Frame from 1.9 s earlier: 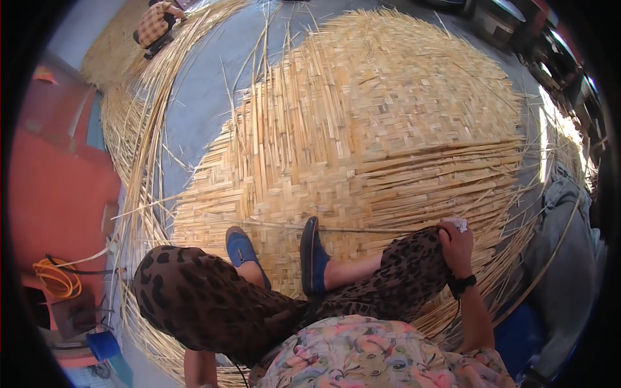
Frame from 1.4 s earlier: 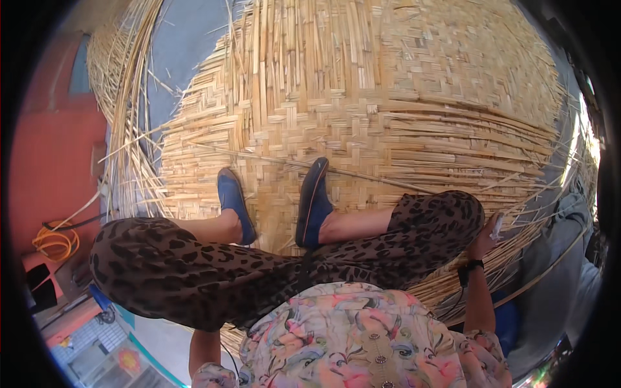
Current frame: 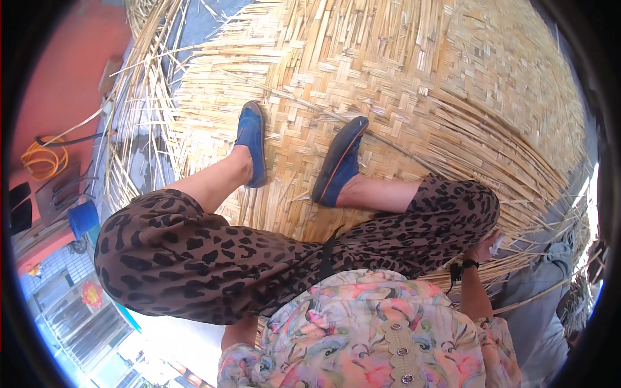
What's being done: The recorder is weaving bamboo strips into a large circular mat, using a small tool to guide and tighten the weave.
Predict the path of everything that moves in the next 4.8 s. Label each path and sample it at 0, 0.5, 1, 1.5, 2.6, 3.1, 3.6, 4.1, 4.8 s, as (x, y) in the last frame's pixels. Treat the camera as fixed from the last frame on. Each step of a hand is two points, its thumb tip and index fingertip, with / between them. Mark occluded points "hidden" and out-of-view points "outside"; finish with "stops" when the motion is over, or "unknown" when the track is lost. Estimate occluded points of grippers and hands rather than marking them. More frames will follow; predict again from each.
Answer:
small white tool: (496, 245) (495, 246) (492, 243) (493, 244) (492, 247) (492, 243) (492, 244) (482, 261) (465, 286)
left hand: (254, 112)/(288, 128) (263, 98)/(303, 118) (255, 105)/(293, 125) (250, 114)/(286, 129) (267, 112)/(295, 126) (266, 116)/(290, 130) (268, 121)/(289, 132) (281, 130)/(299, 139) (321, 83)/(322, 90)
right hand: (488, 232)/(501, 229) (488, 231)/(502, 230) (484, 230)/(498, 230) (496, 227)/(488, 240) (484, 235)/(498, 236) (484, 232)/(496, 232) (485, 231)/(499, 231) (492, 237)/(501, 232) (459, 274)/(464, 271)

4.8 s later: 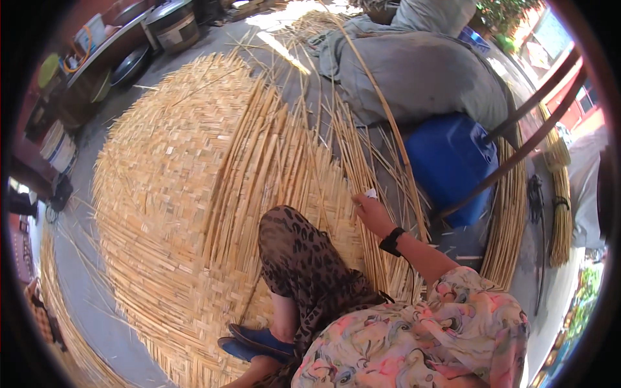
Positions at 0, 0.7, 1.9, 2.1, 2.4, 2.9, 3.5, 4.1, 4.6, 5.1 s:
long thin bamboo strip: hidden hidden hidden hidden (129, 274) (145, 223) (128, 310) (170, 331) (159, 310) (163, 323)
small white tool: (371, 194) (358, 253) hidden hidden hidden hidden hidden (176, 294) (158, 283) (165, 276)
left hand: (212, 342)/(220, 338) (128, 293)/(130, 287) (205, 335)/(208, 324) (225, 327)/(218, 303) (238, 314)/(238, 299) (220, 280)/(220, 272) (107, 351)/(105, 345) (163, 330)/(161, 328) (155, 330)/(151, 328) (153, 342)/(150, 341)
right hand: (358, 207)/(355, 201) (364, 240)/(358, 241) (377, 215)/(381, 202) (326, 246)/(320, 229) (302, 294)/(286, 265) (355, 275)/(351, 259) outside (185, 311)/(183, 306) (164, 300)/(163, 298) (179, 305)/(182, 298)

